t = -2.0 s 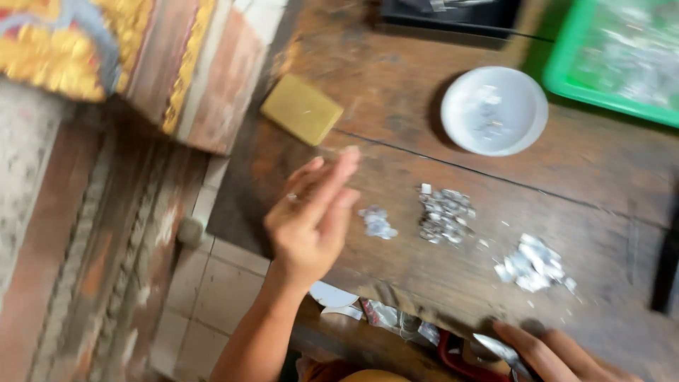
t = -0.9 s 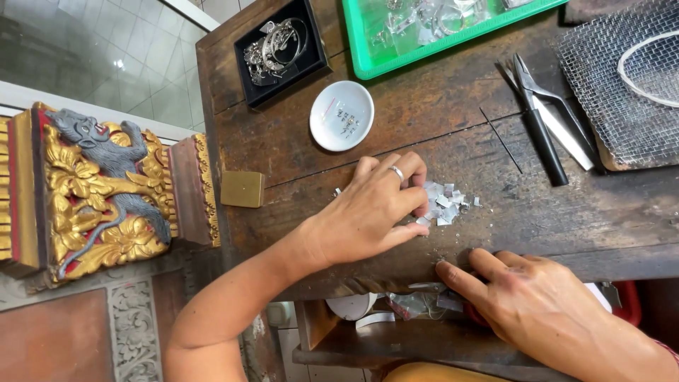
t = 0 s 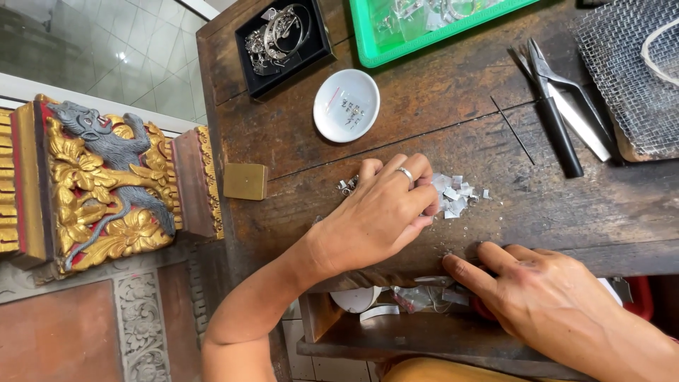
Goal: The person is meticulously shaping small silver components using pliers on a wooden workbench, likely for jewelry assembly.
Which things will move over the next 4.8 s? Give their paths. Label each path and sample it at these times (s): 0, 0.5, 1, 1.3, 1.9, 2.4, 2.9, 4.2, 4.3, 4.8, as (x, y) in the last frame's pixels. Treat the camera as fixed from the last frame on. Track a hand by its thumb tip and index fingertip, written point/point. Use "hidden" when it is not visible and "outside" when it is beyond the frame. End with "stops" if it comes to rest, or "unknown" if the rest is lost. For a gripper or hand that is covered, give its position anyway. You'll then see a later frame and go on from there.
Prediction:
black-handled metal snips: (450, 284) (451, 281) (519, 249) (499, 272) (529, 265) (521, 257) (510, 268) (461, 300) (459, 297) (471, 298)
small silver sheet piece: hidden hidden hidden hidden hidden (461, 257) (460, 264) (414, 264) (421, 266) (434, 271)
left hand: (422, 216)/(424, 214) (395, 210)/(401, 183) (440, 243)/(450, 231) (449, 264)/(449, 244) (421, 257)/(407, 187) (453, 261)/(444, 260) (443, 264)/(447, 275) (409, 267)/(401, 283) (416, 268)/(406, 286) (429, 274)/(421, 289)
right hand: (477, 292)/(450, 265) (478, 290)/(452, 259) (482, 256)/(481, 231) (485, 271)/(471, 254) (486, 263)/(493, 270) (481, 256)/(488, 263) (473, 264)/(483, 270) (438, 322)/(434, 306) (436, 320)/(433, 304) (446, 315)/(436, 294)

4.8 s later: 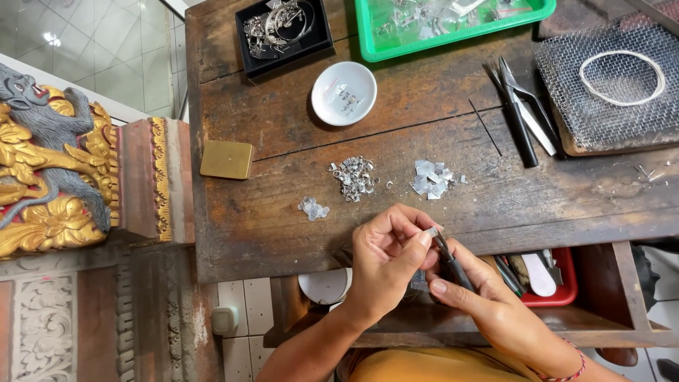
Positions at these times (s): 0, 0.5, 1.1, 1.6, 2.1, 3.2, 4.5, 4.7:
small silver sheet piece: (432, 231) (436, 236) (435, 234) (434, 238) (432, 239) (426, 236) (422, 241) (427, 233)
right hand: (432, 281)/(421, 265) (432, 285)/(425, 272) (436, 290)/(442, 289) (435, 289)/(430, 282) (436, 293)/(433, 287) (433, 290)/(432, 286) (439, 303)/(434, 294) (437, 292)/(434, 283)

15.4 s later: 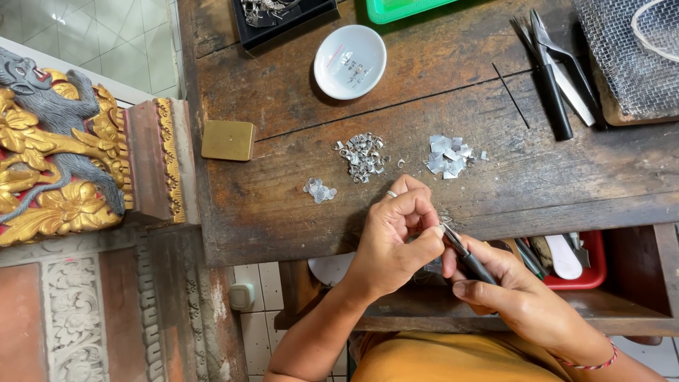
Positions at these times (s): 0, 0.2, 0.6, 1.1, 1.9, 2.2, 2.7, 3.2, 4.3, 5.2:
black-handled metal snips: (467, 259) (467, 261) (472, 252) (470, 258) (473, 254) (468, 255) (467, 253) (467, 253) (466, 257) (478, 246)
small silver sheet piece: (441, 228) (440, 229) (450, 219) (445, 227) (451, 219) (446, 224) (441, 223) (438, 222) (444, 226) (440, 214)
left hand: (436, 229)/(432, 239) (437, 231)/(428, 239) (449, 222)/(445, 228) (443, 230)/(434, 242) (448, 222)/(442, 231) (448, 223)/(437, 239) (442, 227)/(431, 243) (439, 225)/(428, 238) (445, 227)/(434, 243) (438, 215)/(433, 225)
right hand: (454, 288)/(451, 281) (455, 292)/(450, 283) (453, 275)/(452, 270) (453, 284)/(450, 276) (451, 274)/(451, 270) (447, 276)/(444, 266) (449, 279)/(443, 266) (452, 281)/(445, 270) (450, 281)/(445, 269) (464, 276)/(458, 260)

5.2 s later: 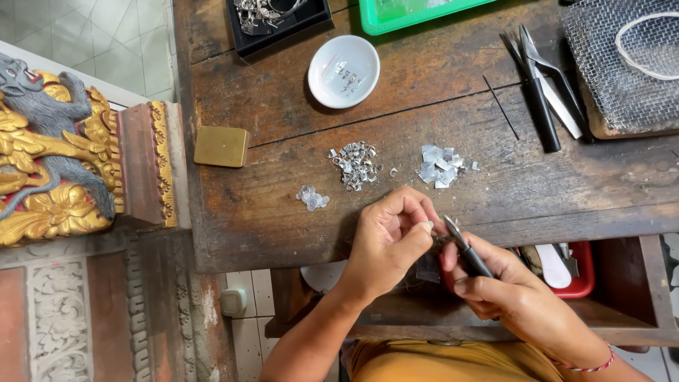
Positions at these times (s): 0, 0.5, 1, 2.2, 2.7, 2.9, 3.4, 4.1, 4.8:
black-handled metal snips: (469, 256) (506, 246) (503, 181) (453, 215) (454, 215) (455, 216) (457, 217) stops
small silver sheet piece: (431, 224) (378, 188) (379, 187) (401, 198) (406, 202) (405, 202) (407, 203) (405, 200) (411, 202)
left hand: (429, 225)/(424, 234) (373, 192)/(360, 183) (379, 193)/(375, 185) (399, 201)/(394, 191) (407, 208)/(384, 195) (406, 208)/(383, 195) (409, 210)/(384, 199) stops
right hand: (455, 286)/(449, 269) (504, 259)/(474, 242) (471, 205)/(470, 203) (459, 215)/(431, 192) (451, 213)/(430, 191) (459, 215)/(432, 191) (461, 221)/(431, 193) (468, 229)/(439, 199) (470, 233)/(440, 201)

